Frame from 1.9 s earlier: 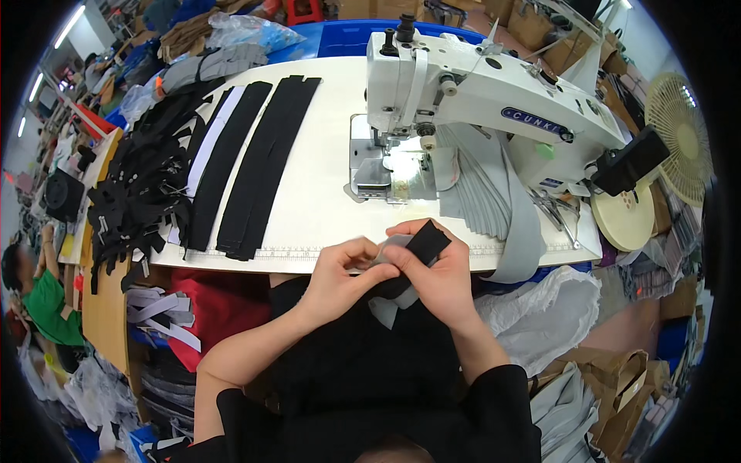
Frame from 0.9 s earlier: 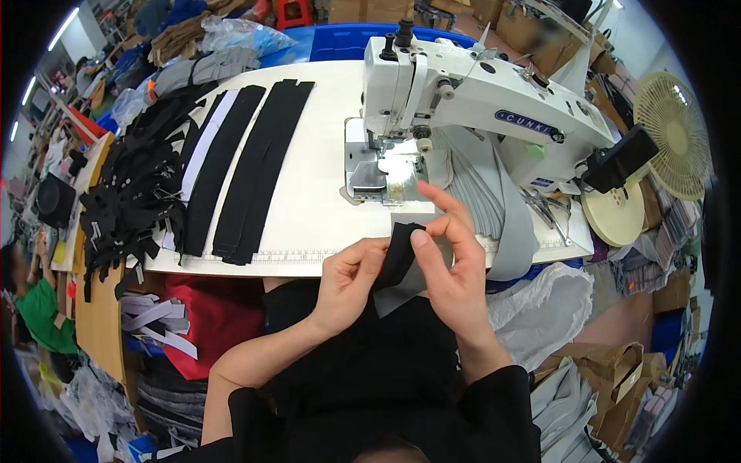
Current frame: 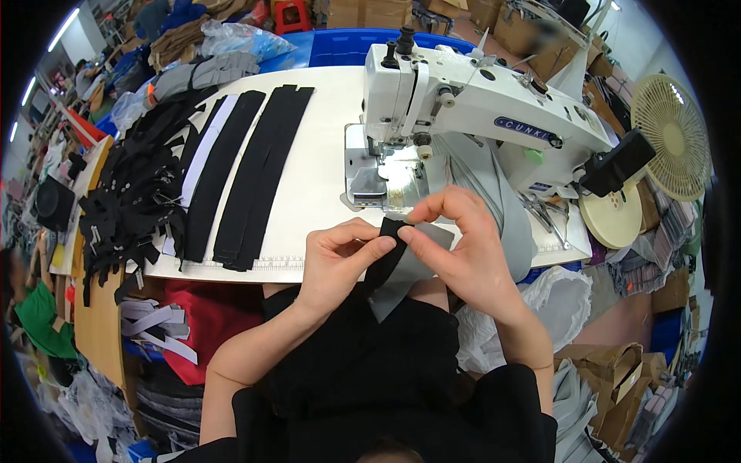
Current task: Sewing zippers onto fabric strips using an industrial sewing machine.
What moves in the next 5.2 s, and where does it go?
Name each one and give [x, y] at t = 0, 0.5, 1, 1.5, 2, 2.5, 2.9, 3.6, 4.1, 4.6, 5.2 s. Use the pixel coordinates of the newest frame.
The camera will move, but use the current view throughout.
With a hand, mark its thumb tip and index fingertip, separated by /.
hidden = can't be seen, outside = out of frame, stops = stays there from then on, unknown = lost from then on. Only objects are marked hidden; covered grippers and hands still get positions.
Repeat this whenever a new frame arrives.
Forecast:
grey fabric strip: [408, 269] [415, 258] [418, 256] [421, 253] [427, 255] [412, 183] stops
black zipper: [382, 264] [388, 254] [395, 253] [396, 250] [402, 252] [399, 260] stops
black fabric strip: hidden hidden hidden hidden hidden [269, 178] [277, 181] [370, 229] [381, 249] stops
left hand: [388, 245]/[390, 238] [394, 239]/[391, 220] [372, 205]/[380, 198] [372, 205]/[377, 198] [351, 181]/[350, 170] [269, 166]/[249, 154] [283, 150]/[291, 158] [370, 200]/[370, 208] [384, 206]/[390, 206] [376, 192]/[376, 190] [364, 196]/[374, 183]
right hand: [410, 234]/[420, 225] [407, 210]/[413, 212] [397, 177]/[409, 176] [397, 170]/[410, 169] [403, 175]/[425, 169] [414, 209]/[426, 179] [361, 244]/[367, 214] [389, 231]/[400, 210] [387, 223]/[390, 213] [382, 217]/[387, 216] [382, 199]/[396, 196]

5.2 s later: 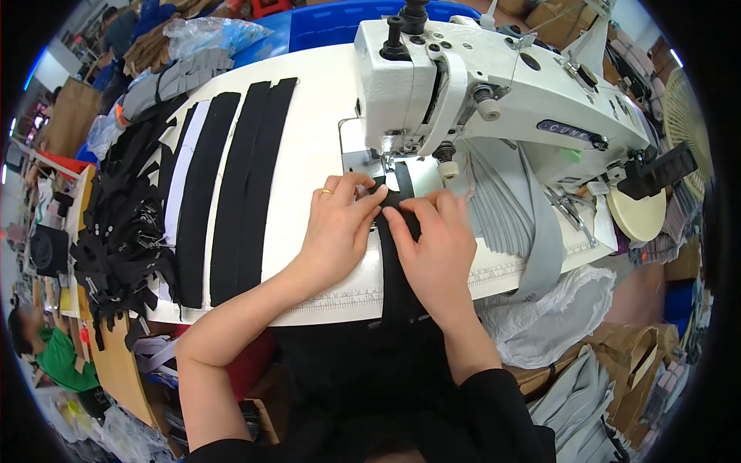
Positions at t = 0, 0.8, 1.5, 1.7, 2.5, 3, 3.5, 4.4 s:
black fabric strip: [396, 275] [400, 271] [398, 264] [395, 267] [395, 267] [393, 263] stops
left hand: [371, 211]/[382, 194] [373, 223]/[383, 194] [382, 235]/[384, 194] [380, 229]/[382, 192] [372, 181]/[361, 164] [373, 174]/[367, 159] [376, 169]/[369, 156] [382, 232]/[359, 227]
right hand: [393, 216]/[410, 209] [401, 212]/[411, 208] [405, 208]/[416, 212] [404, 203]/[415, 207] [398, 204]/[410, 207] [398, 203]/[408, 205] [395, 197]/[408, 206] [418, 254]/[434, 257]

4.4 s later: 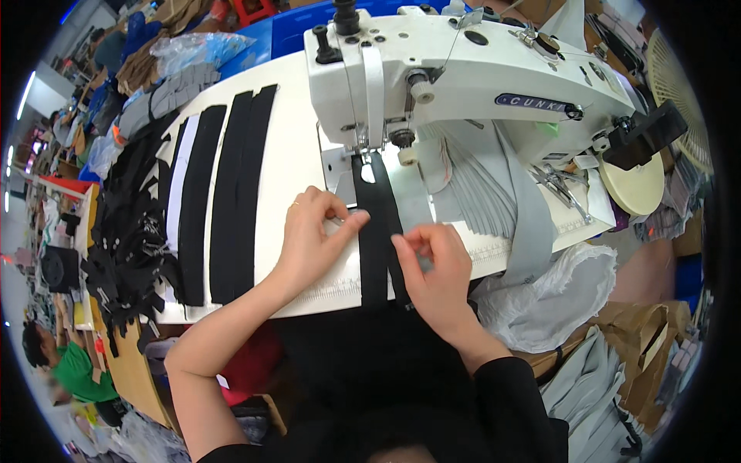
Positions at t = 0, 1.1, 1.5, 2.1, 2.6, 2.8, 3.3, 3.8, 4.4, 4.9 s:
grey fabric strip: [415, 214] [415, 214] [426, 242] [434, 283] [431, 290] [431, 288] [423, 277] [417, 275] [412, 264] [412, 258]
black zipper: [396, 260] [399, 254] [404, 260] [414, 297] [415, 312] [413, 311] [405, 303] [396, 293] [389, 273] [390, 268]
black fabric strip: [373, 249] [365, 273] [379, 257] [384, 297] [383, 308] [381, 303] [367, 307] [359, 292] [363, 258] [373, 260]
left hand: [363, 222]/[342, 219] [372, 325]/[381, 311] [411, 305]/[409, 310] [429, 342]/[424, 340] [434, 358]/[424, 337] [430, 360]/[424, 338] [407, 301]/[406, 310] [389, 298]/[386, 309] [340, 205]/[350, 187] [361, 202]/[368, 195]
right hand: [396, 240]/[412, 242] [412, 318]/[427, 329] [411, 314]/[418, 321] [424, 372]/[418, 381] [421, 385]/[428, 383] [431, 380]/[425, 381] [429, 392]/[421, 387] [423, 395]/[411, 391] [410, 394]/[399, 390] [412, 390]/[398, 385]

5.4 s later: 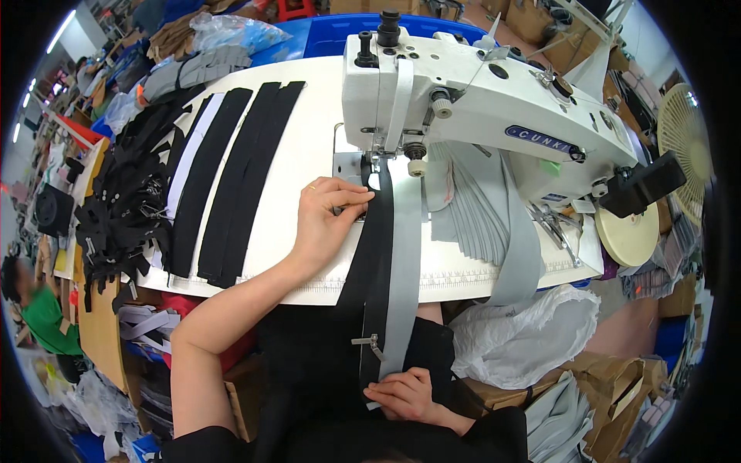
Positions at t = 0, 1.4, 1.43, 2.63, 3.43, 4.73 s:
grey fabric strip: [405, 264] [403, 232] [403, 233] [411, 232] [409, 219] [407, 203]
black zipper: [380, 272] [379, 237] [379, 238] [390, 237] [388, 220] [387, 200]
black fabric strip: [366, 255] [363, 231] [362, 232] [374, 236] [371, 221] [376, 207]
right hand: [380, 396]/[367, 388] [377, 312]/[369, 292] [378, 311]/[370, 291] [391, 311]/[390, 298] [388, 288]/[385, 270] [388, 251]/[389, 237]

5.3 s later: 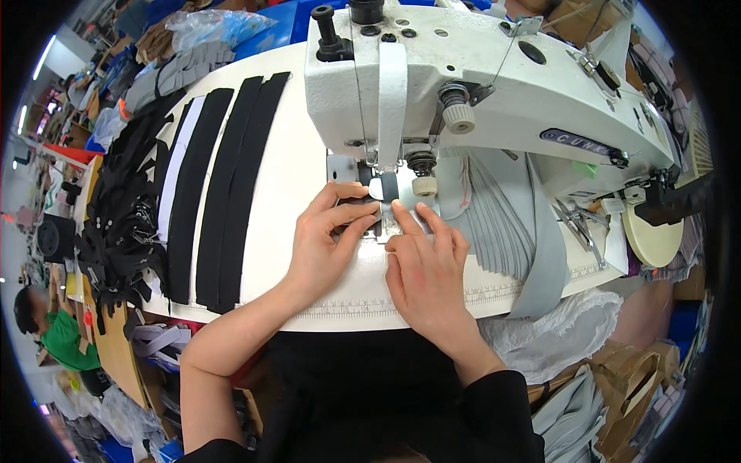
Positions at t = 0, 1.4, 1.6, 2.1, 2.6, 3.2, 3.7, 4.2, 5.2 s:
grey fabric strip: hidden [547, 233] [545, 235] [505, 233] [402, 276] [389, 308] [397, 289] [407, 281] [327, 321]
black zipper: hidden hidden hidden hidden hidden hidden hidden [151, 164] [235, 253]
left hand: [367, 220]/[375, 206] [367, 215]/[374, 205] [375, 227]/[382, 215] [495, 275]/[500, 266] [405, 217]/[412, 211] [398, 279]/[400, 261] [263, 178]/[252, 170] [157, 180]/[150, 175] [301, 281]/[313, 294]
right hand: [397, 260]/[395, 250] [537, 282]/[550, 269] [550, 282]/[556, 268] [448, 321]/[452, 317] [485, 281]/[486, 280] [397, 282]/[410, 255] [416, 236]/[421, 237] [422, 234]/[431, 232] [346, 292]/[345, 285]

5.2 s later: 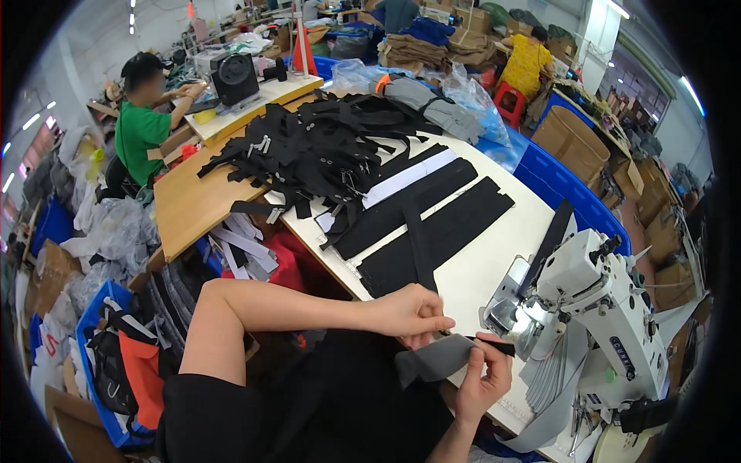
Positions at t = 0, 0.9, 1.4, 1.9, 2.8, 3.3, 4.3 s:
grey fabric strip: [438, 359] [416, 395] [405, 429] [351, 444] [461, 400] [472, 381] [481, 407]
black zipper: [424, 272] [420, 417] [412, 433] [406, 419] [457, 418] [472, 394] [464, 392]
left hand: [452, 324]/[438, 337] [467, 308]/[469, 319] [420, 383]/[412, 411] [433, 395]/[438, 389] [446, 423]/[466, 405] [458, 395]/[458, 386] [470, 388]/[472, 383]
right hand: [468, 351]/[472, 347] [409, 426]/[417, 424] [398, 444]/[405, 444] outside [478, 414]/[477, 414] [482, 392]/[487, 391] [487, 397]/[496, 390]

